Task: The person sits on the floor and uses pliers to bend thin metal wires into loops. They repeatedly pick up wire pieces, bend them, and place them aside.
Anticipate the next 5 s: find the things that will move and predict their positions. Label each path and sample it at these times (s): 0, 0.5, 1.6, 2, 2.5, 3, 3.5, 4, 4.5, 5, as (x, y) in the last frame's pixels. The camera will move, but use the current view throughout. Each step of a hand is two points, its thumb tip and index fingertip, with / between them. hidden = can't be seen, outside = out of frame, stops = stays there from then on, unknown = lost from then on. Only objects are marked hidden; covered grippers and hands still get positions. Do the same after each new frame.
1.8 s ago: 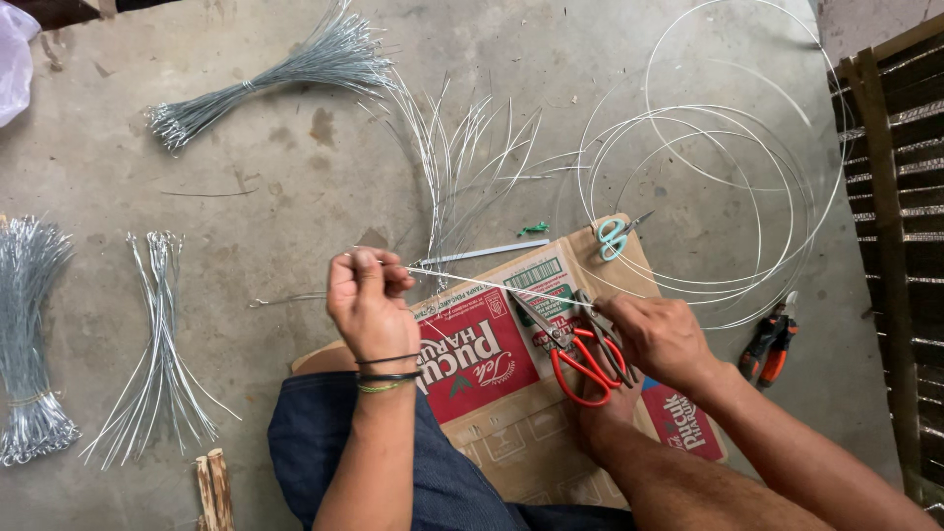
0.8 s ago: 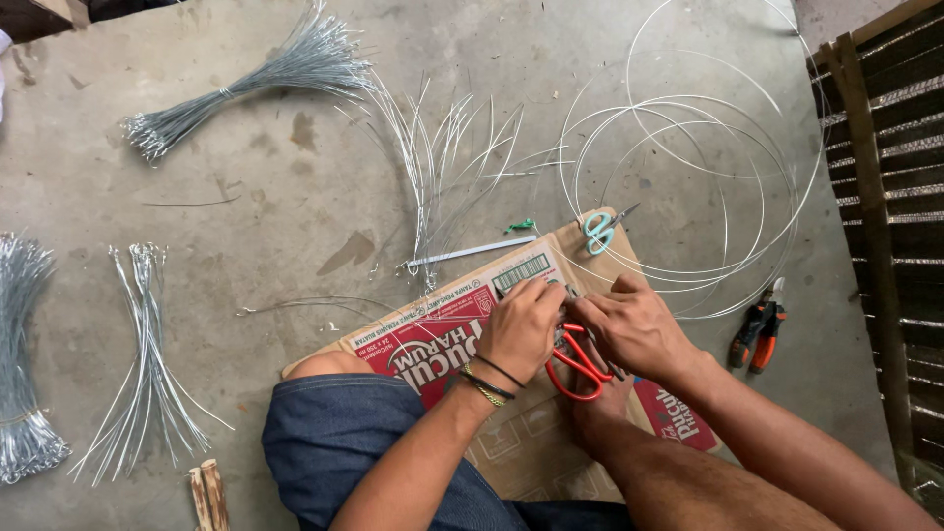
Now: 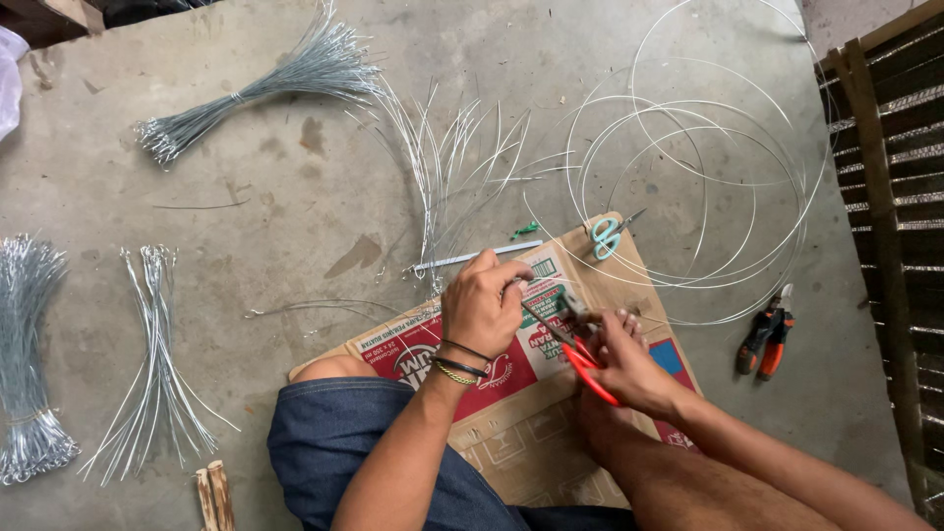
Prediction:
red-handled scissors: (575, 355) (588, 340) (547, 356) (514, 372) stops
thin looped wire piece: (519, 288) (545, 296) (390, 293) (289, 347) stops
thin looped wire piece: hidden hidden hidden hidden hidden (415, 267) (200, 346) (561, 305) (569, 311) (556, 295)
left hand: (517, 284)/(530, 276) (542, 298)/(553, 288) (425, 313)/(437, 308) (477, 333)/(473, 304) (406, 296)/(394, 273) (414, 275)/(421, 251) (230, 333)/(206, 322) (555, 316)/(548, 282) (568, 325)/(559, 302) (555, 308)/(540, 302)
right hand: (577, 369)/(579, 329) (580, 352)/(572, 316) (582, 396)/(564, 354) (586, 354)/(597, 318) (597, 323)/(600, 304) (601, 318)/(593, 304) (618, 309)/(609, 287) (609, 324)/(606, 302) (599, 328)/(595, 307) (567, 342)/(570, 302)

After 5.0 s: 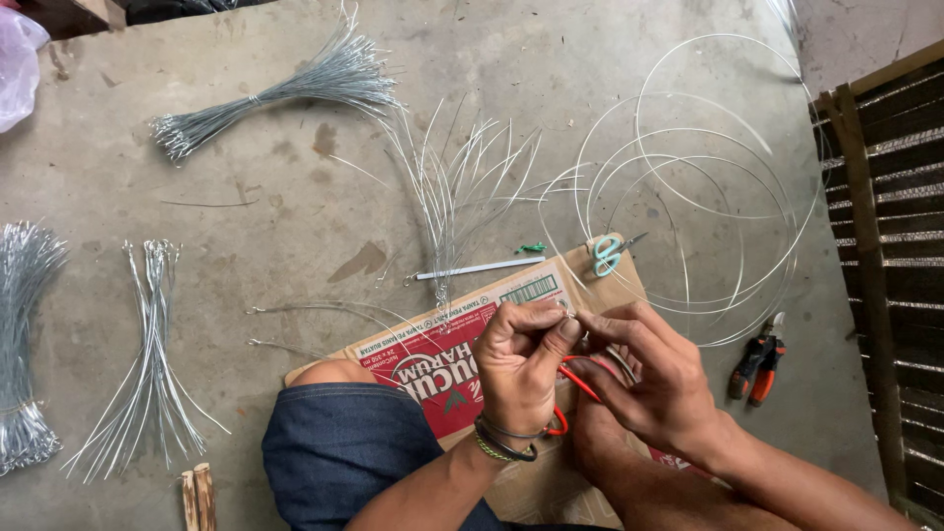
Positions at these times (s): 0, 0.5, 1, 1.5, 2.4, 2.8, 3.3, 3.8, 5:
thin looped wire piece: (572, 314) (585, 312) (590, 331) (595, 351) (580, 343) (575, 335) (577, 341) (570, 343) (567, 332)
left hand: (571, 327)/(556, 321) (593, 357)/(582, 327) (594, 337)/(579, 320) (595, 358)/(598, 340) (579, 347)/(575, 340) (581, 345)/(577, 325) (569, 333)/(564, 342) (575, 353)/(561, 344) (556, 324)/(561, 340)
right hand: (582, 361)/(588, 321) (600, 325)/(607, 318) (606, 347)/(611, 340) (620, 356)/(624, 360) (600, 348)/(606, 354) (593, 352)/(601, 356) (582, 360)/(599, 354) (589, 348)/(590, 351) (591, 357)/(599, 334)

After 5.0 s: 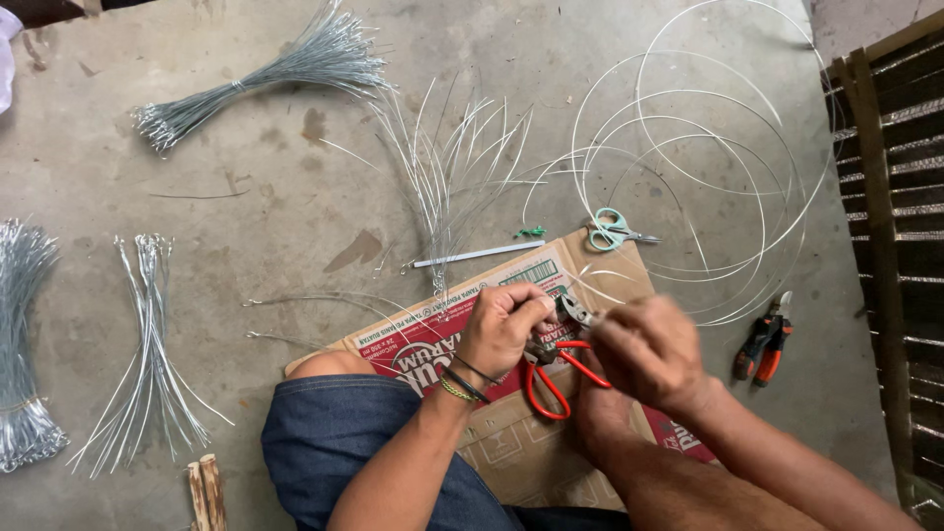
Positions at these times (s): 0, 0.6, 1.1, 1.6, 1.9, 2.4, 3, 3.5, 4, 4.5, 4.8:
gray metal pliers: (581, 316) (593, 303) (590, 321) (587, 309) (586, 306) (601, 317) (609, 336) (601, 326) (592, 318) stops
thin looped wire piece: (561, 310) (562, 302) (561, 297) (570, 290) (571, 288) (582, 308) (610, 332) (597, 316) (584, 301) stops
left hand: (549, 302)/(555, 317) (545, 303)/(554, 319) (547, 290)/(558, 307) (557, 288)/(566, 304) (563, 290)/(568, 308) (575, 307)/(594, 327) (593, 344)/(598, 351) (588, 332)/(582, 332) (573, 326)/(569, 318) (571, 310)/(568, 314) (573, 315)/(572, 314)
right hand: (585, 336)/(593, 311) (594, 319)/(605, 301) (589, 333)/(575, 311) (591, 338)/(594, 309) (591, 333)/(597, 310) (604, 342)/(608, 317) (594, 344)/(601, 321) stops

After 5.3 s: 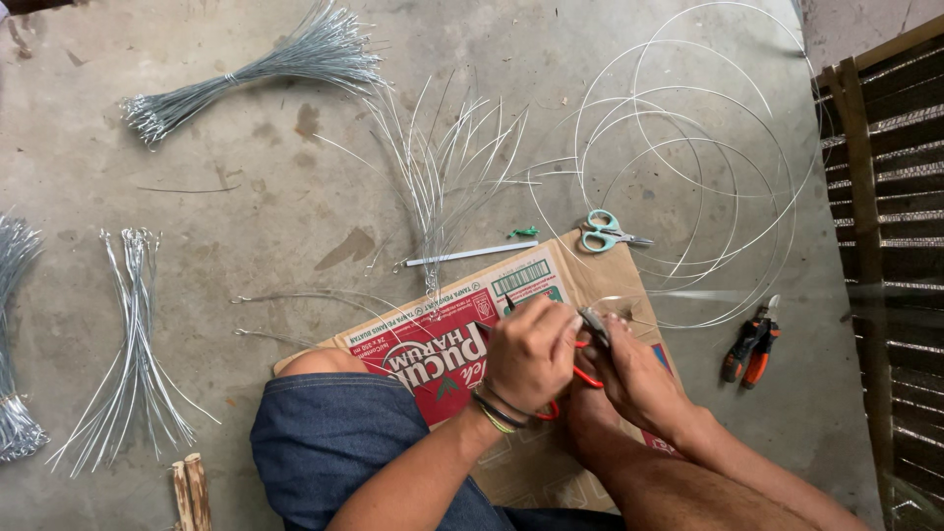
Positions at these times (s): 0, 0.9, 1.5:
gray metal pliers: (596, 326) (565, 334) (565, 334)
thin looped wire piece: (581, 311) (565, 313) (519, 295)
left hand: (570, 321)/(568, 318) (558, 301)/(560, 306) (439, 257)/(443, 262)
right hand: (588, 353)/(594, 319) (584, 329)/(582, 307) (613, 340)/(601, 321)

